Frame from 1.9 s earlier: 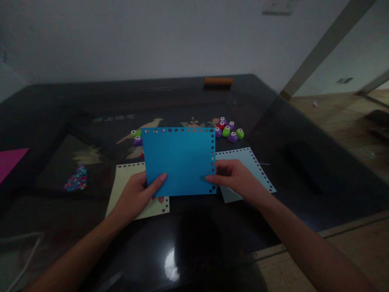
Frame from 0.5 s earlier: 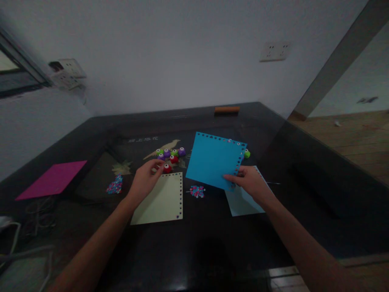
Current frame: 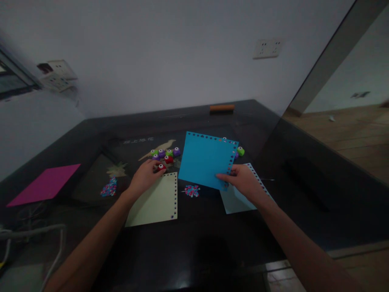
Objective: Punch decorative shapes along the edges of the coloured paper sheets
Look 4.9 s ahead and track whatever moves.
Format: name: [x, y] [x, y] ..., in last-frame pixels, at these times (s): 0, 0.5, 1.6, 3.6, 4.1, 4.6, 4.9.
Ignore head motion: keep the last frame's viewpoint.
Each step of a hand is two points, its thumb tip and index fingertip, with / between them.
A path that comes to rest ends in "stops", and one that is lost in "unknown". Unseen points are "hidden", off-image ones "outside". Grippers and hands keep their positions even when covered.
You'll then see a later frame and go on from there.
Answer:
bright blue paper sheet: [207, 161] [207, 160] [208, 156] [214, 147] stops
green craft punch: [154, 154] [154, 154] [154, 154] [154, 154] [154, 152] [161, 160] [191, 181]
left hand: [165, 169]/[162, 167] [161, 165]/[159, 160] [155, 160]/[151, 157] [152, 154]/[149, 153] [157, 154]/[153, 153] [162, 162]/[158, 155] [190, 181]/[192, 171]
right hand: [216, 176]/[216, 175] [216, 175]/[216, 175] [218, 173]/[221, 177] [224, 164]/[223, 169] [226, 161]/[225, 167] [225, 162]/[223, 164] [224, 164]/[223, 167]

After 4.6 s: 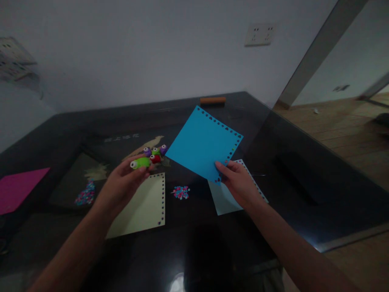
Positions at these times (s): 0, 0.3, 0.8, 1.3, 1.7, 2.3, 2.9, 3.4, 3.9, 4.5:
bright blue paper sheet: [205, 144] [205, 144] [192, 153] [190, 152] [189, 152] [189, 157] [191, 179] [191, 176] stops
green craft punch: [141, 164] [178, 185] [188, 201] [188, 201] [186, 200] stops
left hand: [143, 165]/[140, 156] [177, 185]/[180, 172] [192, 207]/[191, 200] [193, 207]/[191, 199] [192, 207]/[190, 196] [188, 199]/[189, 192] [189, 199]/[189, 197] [189, 199]/[189, 195] stops
right hand: [215, 162]/[213, 164] [214, 164]/[213, 167] [200, 175]/[200, 172] [198, 179]/[198, 174] [196, 180]/[197, 177] [190, 188]/[192, 186] [189, 186]/[196, 191] stops

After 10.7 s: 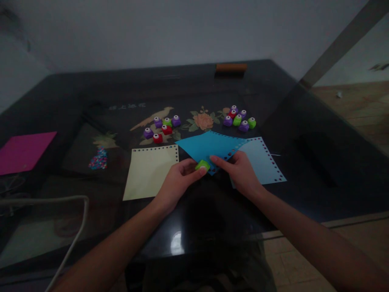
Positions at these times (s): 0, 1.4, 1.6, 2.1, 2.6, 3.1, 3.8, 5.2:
bright blue paper sheet: [210, 148] [229, 134] [228, 133] [241, 128] [265, 159] [275, 151] [274, 150] [279, 149]
green craft punch: [202, 166] [191, 163] [189, 162] [186, 160] [198, 135] [216, 115] [221, 116] [226, 120]
left hand: [209, 169]/[207, 165] [188, 172]/[198, 158] [188, 170]/[196, 156] [184, 166]/[195, 155] [200, 142]/[205, 132] [220, 114]/[220, 112] [226, 113]/[222, 113] [229, 127]/[232, 119]
right hand: [210, 158]/[213, 164] [225, 147]/[224, 150] [226, 147]/[226, 149] [246, 148]/[254, 159] [285, 169]/[276, 162] [297, 162]/[287, 165] [298, 160]/[285, 161] [301, 160]/[290, 158]

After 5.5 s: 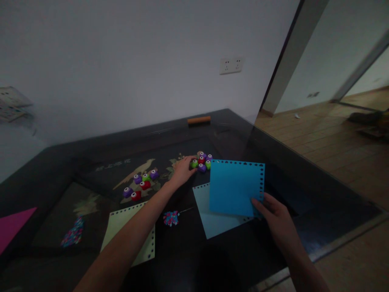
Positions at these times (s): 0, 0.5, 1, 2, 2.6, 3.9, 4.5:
bright blue paper sheet: [236, 188] [233, 189] [213, 191] [229, 195] [222, 203] stops
left hand: [196, 170]/[197, 160] [194, 172]/[197, 167] [199, 197]/[198, 204] [193, 204]/[196, 206] [199, 218]/[201, 204] [202, 222]/[201, 203] unknown
right hand: [252, 199]/[249, 196] [249, 199]/[246, 197] [236, 196]/[234, 194] [245, 196]/[247, 190] [237, 198]/[239, 190] [236, 198]/[237, 189] [240, 198]/[239, 192]

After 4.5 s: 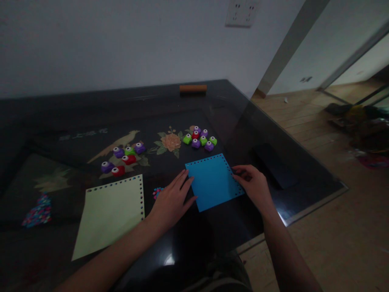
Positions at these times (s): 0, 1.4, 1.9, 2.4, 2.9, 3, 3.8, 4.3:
right hand: [234, 175]/[233, 169] [239, 170]/[237, 168] [239, 170]/[237, 168] [239, 169]/[238, 166] [201, 162]/[200, 159] [174, 164]/[170, 162] [138, 191]/[135, 176] [137, 192]/[138, 179]

